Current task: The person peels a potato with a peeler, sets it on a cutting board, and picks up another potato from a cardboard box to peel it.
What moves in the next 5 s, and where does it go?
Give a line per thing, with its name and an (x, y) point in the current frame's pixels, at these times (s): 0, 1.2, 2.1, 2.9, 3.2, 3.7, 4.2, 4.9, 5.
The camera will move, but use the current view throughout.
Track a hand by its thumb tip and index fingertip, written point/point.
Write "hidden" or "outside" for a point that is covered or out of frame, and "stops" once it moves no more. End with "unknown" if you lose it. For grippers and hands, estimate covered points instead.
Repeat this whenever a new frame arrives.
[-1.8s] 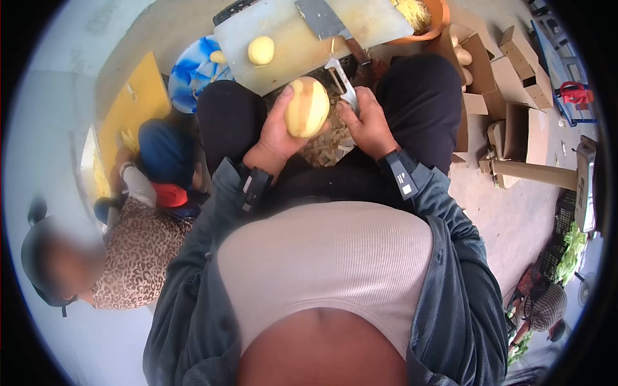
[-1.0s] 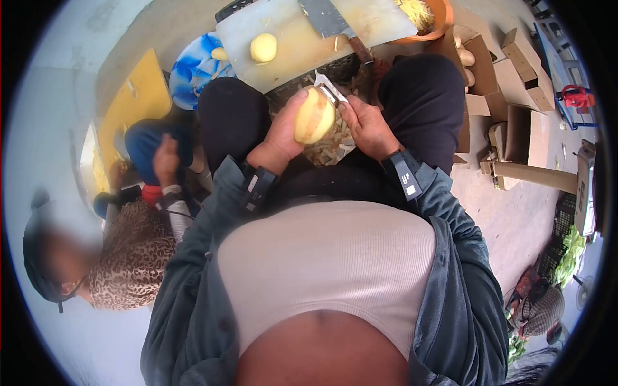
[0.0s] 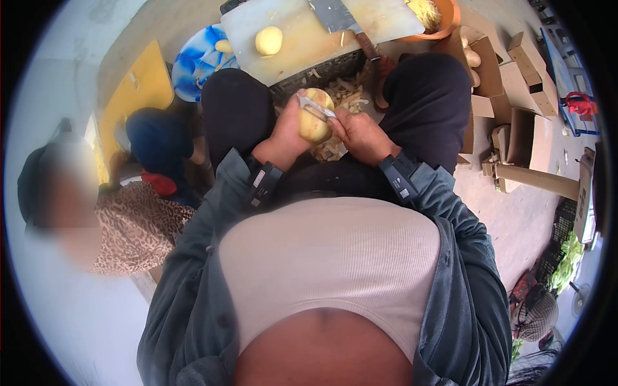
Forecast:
large peeled potato: (315, 116) (302, 102) (310, 108) (309, 108) (302, 101) (308, 105) (316, 110) (319, 93) (310, 117)
white vegetable peeler: (321, 110) (348, 83) (331, 103) (330, 105) (320, 130) (346, 99) (266, 241) (184, 238) (270, 106)
left hand: (301, 89)/(319, 93) (281, 82)/(303, 81) (292, 84)/(314, 84) (294, 84)/(314, 84) (282, 80)/(309, 83) (289, 82)/(309, 83) (302, 87)/(320, 91) (315, 112)/(330, 124) (304, 91)/(323, 94)
right hand: (330, 121)/(338, 122) (354, 105)/(354, 119) (340, 119)/(348, 118) (337, 115)/(341, 116) (329, 141)/(330, 137) (360, 114)/(363, 110) (357, 237)/(355, 224) (271, 228)/(260, 205) (311, 121)/(303, 106)

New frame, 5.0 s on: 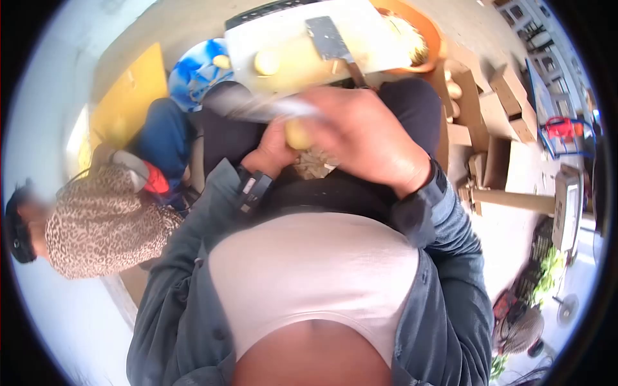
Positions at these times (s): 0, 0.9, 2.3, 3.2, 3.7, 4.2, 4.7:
large peeled potato: (299, 132) (308, 127) (304, 126) (306, 121) (308, 117) (315, 125) (319, 124)
white vegetable peeler: (275, 108) (324, 118) (321, 109) (354, 92) (323, 120) (338, 103) (343, 105)
left hand: (297, 108)/(314, 112) (324, 137)/(318, 104) (311, 123)/(314, 101) (313, 124)/(311, 98) (320, 134)/(311, 100) (326, 144)/(322, 107) (325, 140)/(319, 99)
right hand: (308, 124)/(303, 111) (335, 133)/(344, 132) (330, 129)/(338, 128) (356, 113)/(358, 111) (339, 133)/(343, 128) (348, 121)/(354, 124) (334, 117)/(331, 119)

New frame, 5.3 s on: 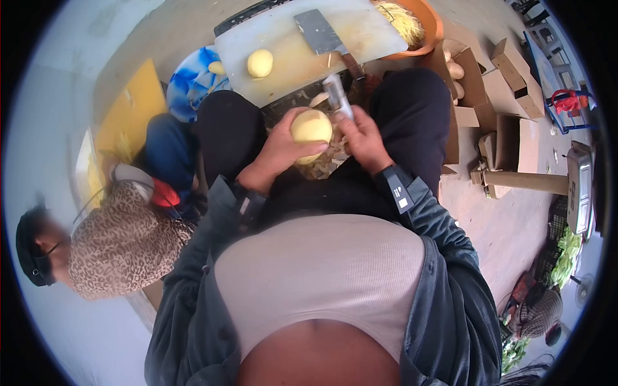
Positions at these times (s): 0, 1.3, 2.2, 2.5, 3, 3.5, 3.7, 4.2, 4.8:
large peeled potato: (311, 133) (311, 129) (315, 135) (311, 134) (302, 130) (300, 126) (302, 129) (302, 133) (306, 138)
white vegetable peeler: (340, 98) (341, 105) (338, 104) (340, 107) (340, 108) (327, 120) (324, 123) (335, 114) (339, 106)
left hand: (326, 145)/(313, 113) (324, 148)/(311, 112) (326, 147)/(321, 112) (307, 117)/(316, 110) (273, 107)/(312, 107) (272, 102)/(307, 104) (276, 105)/(312, 106) (277, 107)/(315, 109) (285, 113)/(322, 118)
right hand: (337, 118)/(333, 118) (349, 124)/(353, 123) (339, 120)/(330, 126) (333, 126)/(328, 124) (338, 128)/(333, 129) (339, 136)/(339, 133) (339, 135)/(343, 134) (343, 132)/(346, 129) (347, 124)/(351, 125)

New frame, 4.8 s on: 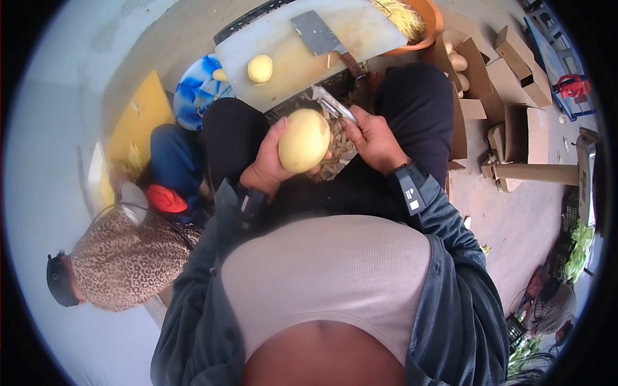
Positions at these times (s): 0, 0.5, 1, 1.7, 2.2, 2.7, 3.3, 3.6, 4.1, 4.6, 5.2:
large peeled potato: (304, 141) (312, 142) (313, 145) (306, 143) (302, 139) (294, 116) (316, 122) (322, 134) (324, 162) (327, 141) (330, 140)
white vegetable peeler: (336, 106) (342, 98) (342, 100) (327, 128) (335, 111) (339, 103) (348, 101) (352, 99) (341, 107) (353, 94) (355, 93)
left hand: (281, 117)/(320, 119) (290, 114)/(321, 120) (292, 115)/(324, 123) (288, 114)/(321, 122) (284, 112)/(319, 119) (270, 106)/(292, 94) (297, 118)/(309, 108) (311, 131)/(320, 116) (324, 136)/(338, 141) (310, 129)/(334, 120) (331, 155)/(331, 122)
right hand: (344, 124)/(350, 125) (334, 125)/(335, 119) (337, 122)/(335, 121) (340, 142)/(346, 138) (344, 126)/(348, 126) (343, 128)/(334, 121) (344, 119)/(338, 119) (348, 116)/(342, 115) (340, 126)/(335, 124) (350, 112)/(343, 113) (350, 108)/(343, 110)

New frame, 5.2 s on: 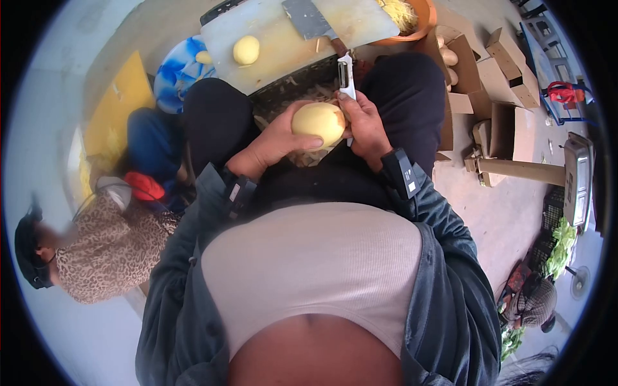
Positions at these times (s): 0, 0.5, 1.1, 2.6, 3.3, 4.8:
large peeled potato: (319, 124) (311, 128) (298, 112) (301, 120) (292, 129) (298, 143)
white vegetable peeler: (347, 77) (340, 79) (333, 83) (318, 104) (333, 93) (322, 107)
left hand: (320, 140)/(320, 106) (315, 130)/(319, 108) (287, 101)/(306, 92) (311, 135)/(309, 99) (300, 147)/(301, 105) (292, 165)/(312, 117)
right hand: (341, 92)/(334, 94) (342, 97)/(328, 99) (346, 105)/(342, 93) (335, 122)/(345, 120) (345, 115)/(350, 115) (338, 121)/(343, 119)

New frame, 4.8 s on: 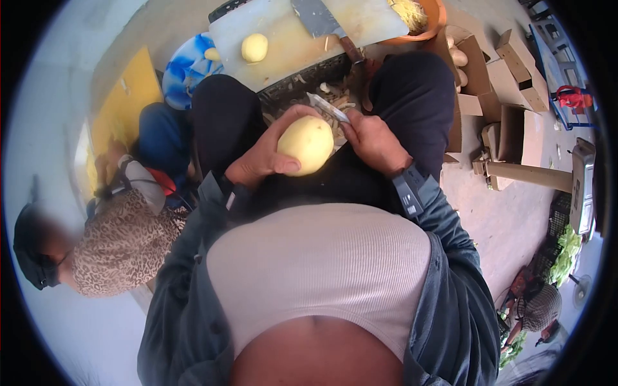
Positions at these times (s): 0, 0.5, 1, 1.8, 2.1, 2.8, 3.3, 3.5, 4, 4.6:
large peeled potato: (305, 145) (303, 137) (304, 137) (309, 126) (303, 118) (301, 116) (307, 119) (305, 125) (294, 123) (285, 121)
white vegetable peeler: (330, 108) (326, 119) (338, 101) (332, 106) (338, 100) (341, 94) (332, 97) (334, 94) (325, 103) (342, 71)
left hand: (299, 167)/(319, 118) (306, 147)/(311, 108) (308, 157)/(313, 111) (318, 148)/(308, 107) (317, 139)/(303, 100) (315, 137)/(302, 101) (321, 138)/(307, 102) (319, 134)/(308, 104) (298, 113)/(299, 102) (285, 106)/(294, 101)
right hand: (346, 122)/(351, 120) (336, 139)/(336, 132) (346, 121)/(346, 116) (349, 124)/(353, 121) (347, 121)/(349, 119) (348, 119)/(349, 115) (327, 124)/(325, 118) (329, 125)/(332, 119) (327, 119)/(329, 121) (356, 109)/(348, 107)

